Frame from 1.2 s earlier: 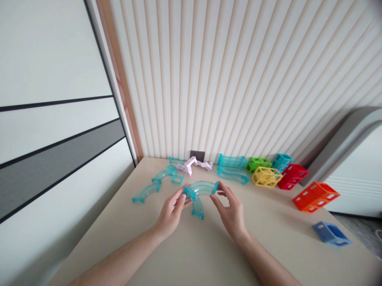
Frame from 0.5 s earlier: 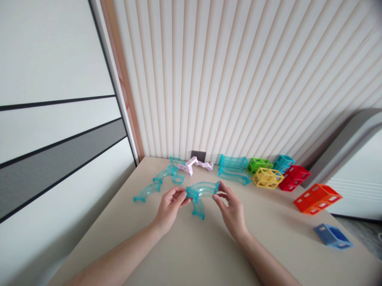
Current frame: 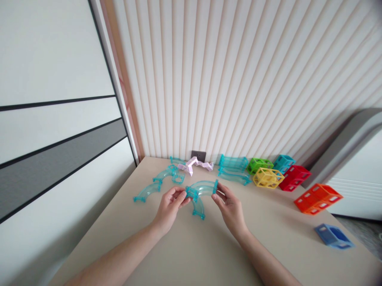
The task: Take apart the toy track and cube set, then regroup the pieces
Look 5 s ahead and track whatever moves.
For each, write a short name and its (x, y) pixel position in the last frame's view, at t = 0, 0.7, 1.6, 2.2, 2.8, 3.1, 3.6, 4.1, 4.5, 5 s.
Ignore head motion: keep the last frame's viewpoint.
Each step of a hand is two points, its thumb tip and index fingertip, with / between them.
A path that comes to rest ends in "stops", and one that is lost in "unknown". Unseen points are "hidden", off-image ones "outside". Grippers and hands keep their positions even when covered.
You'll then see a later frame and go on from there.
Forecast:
translucent teal curved track piece: (202, 187) (202, 187) (202, 187) (203, 188) (212, 181) (233, 180) (238, 187) stops
left hand: (186, 192)/(185, 192) (186, 192)/(185, 192) (186, 192)/(186, 192) (187, 192)/(186, 193) (182, 187)/(186, 189) (184, 188)/(188, 196) (186, 192)/(190, 202) (188, 194)/(191, 204) stops
right hand: (213, 193)/(215, 182) (212, 194)/(214, 184) (212, 194)/(214, 184) (212, 195)/(215, 185) (222, 187)/(226, 181) (240, 187)/(244, 183) (246, 192)/(248, 189) stops

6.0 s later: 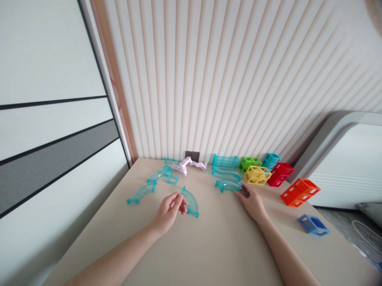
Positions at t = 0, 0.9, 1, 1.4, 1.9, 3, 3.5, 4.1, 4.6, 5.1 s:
translucent teal curved track piece: (192, 201) (192, 201) (192, 201) (193, 205) (200, 206) (230, 184) stops
left hand: (184, 194)/(186, 205) (179, 199)/(185, 191) (179, 200)/(186, 194) (183, 206)/(190, 194) (187, 212)/(191, 206) (223, 187)/(224, 178) (223, 187)/(220, 174) (223, 187)/(219, 180) stops
right hand: (235, 191)/(238, 186) (237, 189)/(242, 184) (240, 190)/(240, 183) (204, 236)/(198, 223) (206, 220)/(208, 214) (238, 185)/(240, 179) (236, 186)/(241, 178) (237, 186)/(242, 178) (237, 188)/(242, 179) (234, 190)/(241, 180)

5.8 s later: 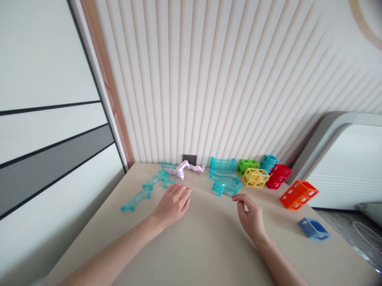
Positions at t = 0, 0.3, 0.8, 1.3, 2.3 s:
translucent teal curved track piece: (137, 199) (137, 199) (137, 199) (134, 200) (135, 208)
left hand: (188, 199)/(194, 191) (154, 188)/(154, 180) (151, 192)/(153, 189) (146, 194)/(149, 189) (151, 193)/(152, 193)
right hand: (240, 200)/(234, 202) (217, 209)/(212, 216) (180, 198)/(170, 192) (162, 188)/(159, 175) (188, 209)/(180, 200)

